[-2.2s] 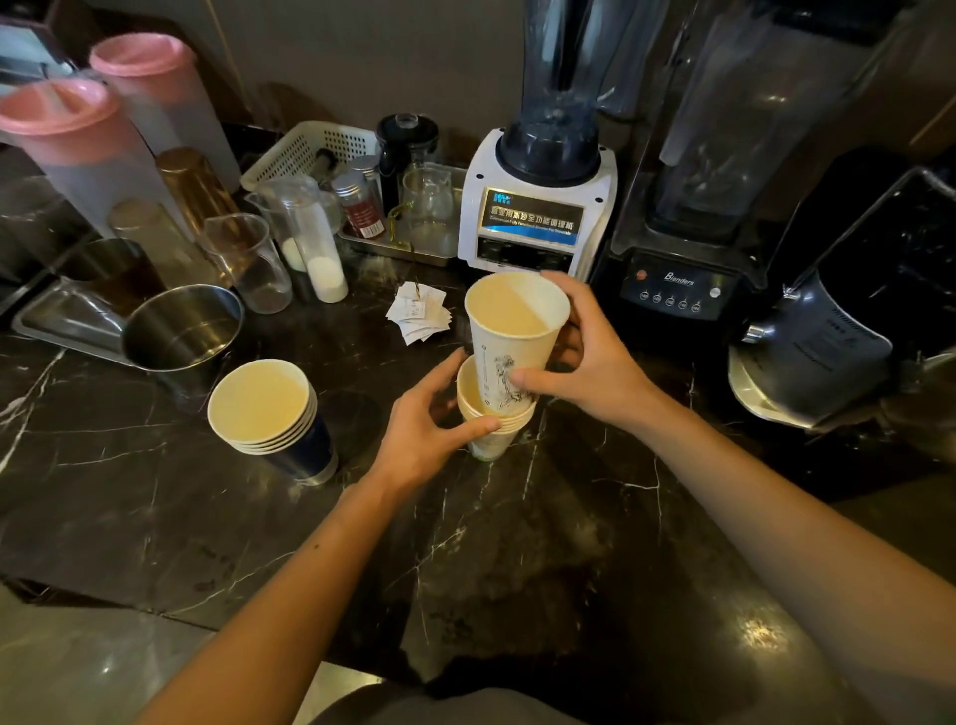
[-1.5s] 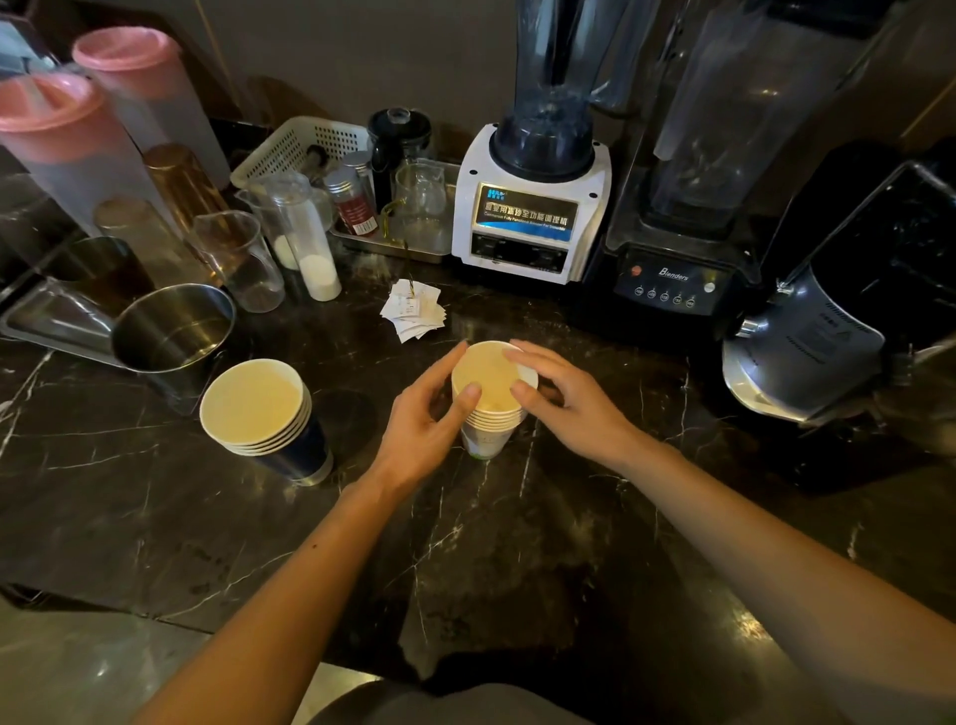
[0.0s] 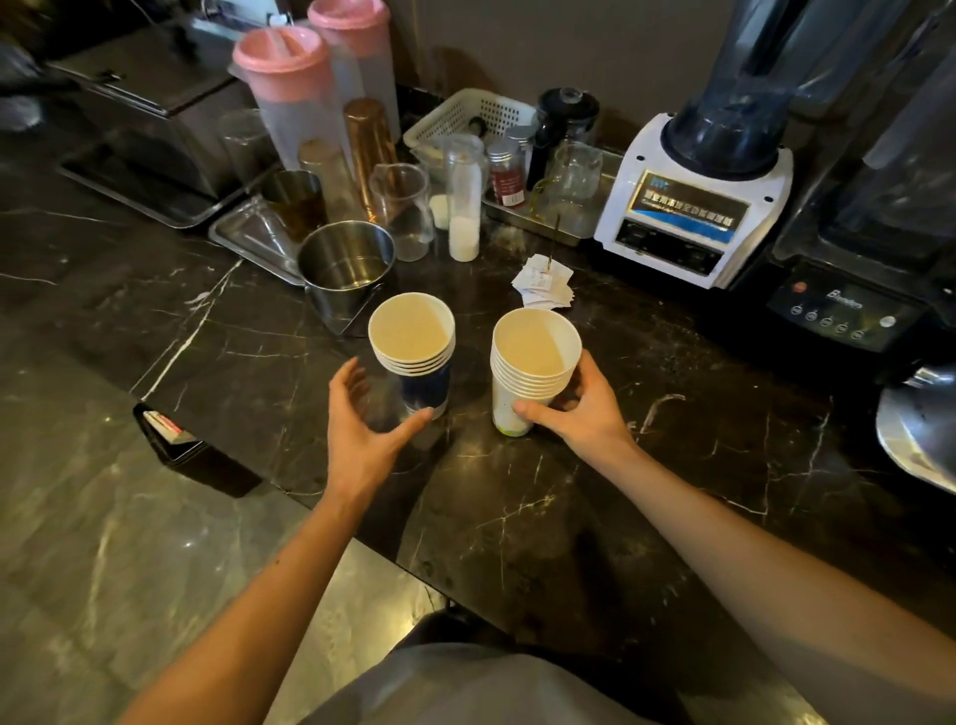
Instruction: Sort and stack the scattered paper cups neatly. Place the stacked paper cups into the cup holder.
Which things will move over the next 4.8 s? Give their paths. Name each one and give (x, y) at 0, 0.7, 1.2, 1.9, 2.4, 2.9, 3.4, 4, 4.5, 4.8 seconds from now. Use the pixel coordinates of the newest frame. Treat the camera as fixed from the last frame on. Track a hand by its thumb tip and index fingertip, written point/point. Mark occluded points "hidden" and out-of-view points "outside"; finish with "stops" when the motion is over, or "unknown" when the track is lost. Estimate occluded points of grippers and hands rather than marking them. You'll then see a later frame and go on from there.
stack of white printed paper cups: (529, 377) (549, 357) (812, 484) hidden hidden hidden hidden hidden hidden hidden
stack of blue paper cups: (417, 356) (437, 344) (654, 386) hidden hidden hidden hidden hidden hidden hidden
left hand: (433, 411)/(364, 360) (461, 377)/(419, 315) (658, 447)/(646, 353) unknown
right hand: (512, 406)/(551, 347) (529, 384)/(586, 338) (757, 503)/(868, 477) unknown

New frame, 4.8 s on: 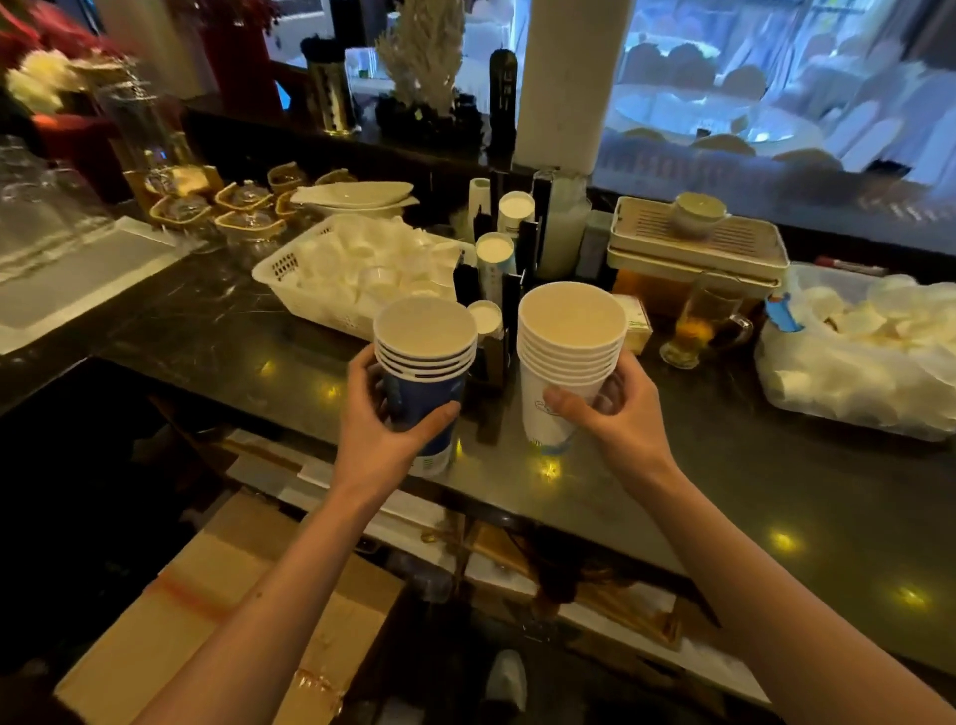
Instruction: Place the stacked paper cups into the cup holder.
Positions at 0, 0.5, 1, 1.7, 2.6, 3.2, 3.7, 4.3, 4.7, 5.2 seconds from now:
stack of white printed paper cups: (566, 365) (571, 269) (532, 249) (523, 248) (524, 214) (493, 251) (492, 246) (490, 251) (496, 239) (496, 239)
stack of blue paper cups: (426, 381) (446, 287) (432, 250) (453, 250) (426, 258) (422, 264) (419, 262) (439, 288) (460, 318) (479, 297)
left hand: (453, 411)/(394, 344) (464, 296)/(422, 251) (443, 256)/(415, 219) (473, 258)/(427, 217) (441, 266)/(403, 227) (436, 270)/(396, 231) (433, 272)/(394, 230) (451, 286)/(420, 257) (456, 276)/(433, 264) (462, 334)/(453, 268)
right hand: (547, 397)/(580, 338) (560, 285)/(587, 244) (539, 222)/(578, 186) (551, 207)/(538, 181) (520, 183)/(504, 216) (489, 224)/(501, 243) (487, 228)/(481, 200) (490, 259)/(484, 211) (486, 334)/(466, 280) (487, 318)/(489, 257)

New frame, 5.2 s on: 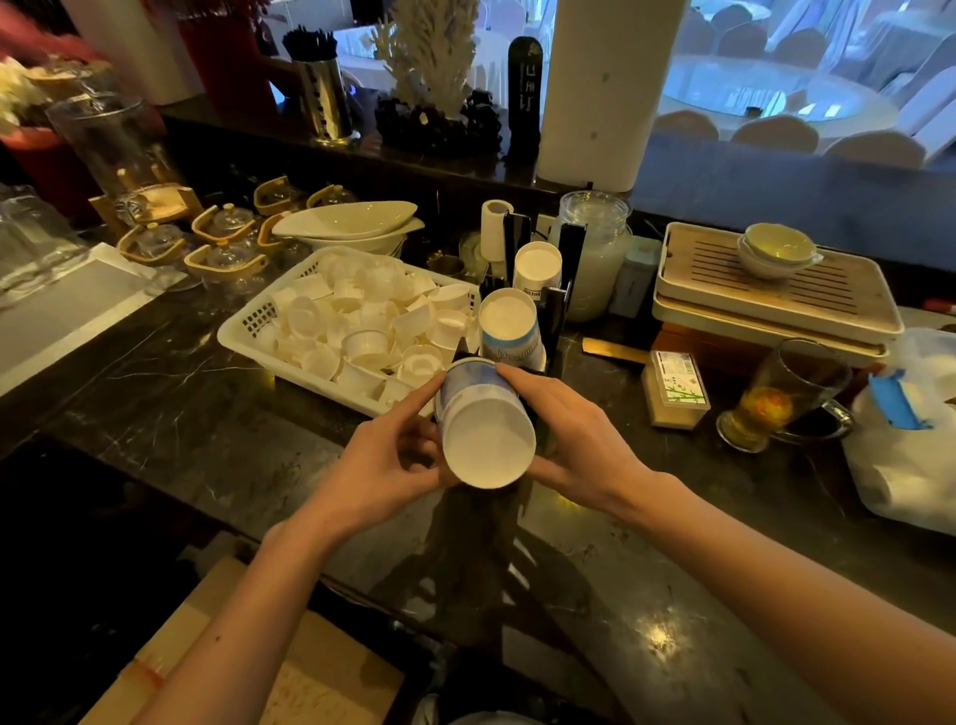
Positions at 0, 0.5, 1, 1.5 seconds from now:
left hand: (460, 477)/(449, 376) (481, 450)/(466, 383) (465, 414)/(480, 406) (470, 410)/(471, 390)
right hand: (495, 459)/(500, 362) (476, 455)/(493, 383) (483, 466)/(488, 422) (491, 414)/(486, 389)

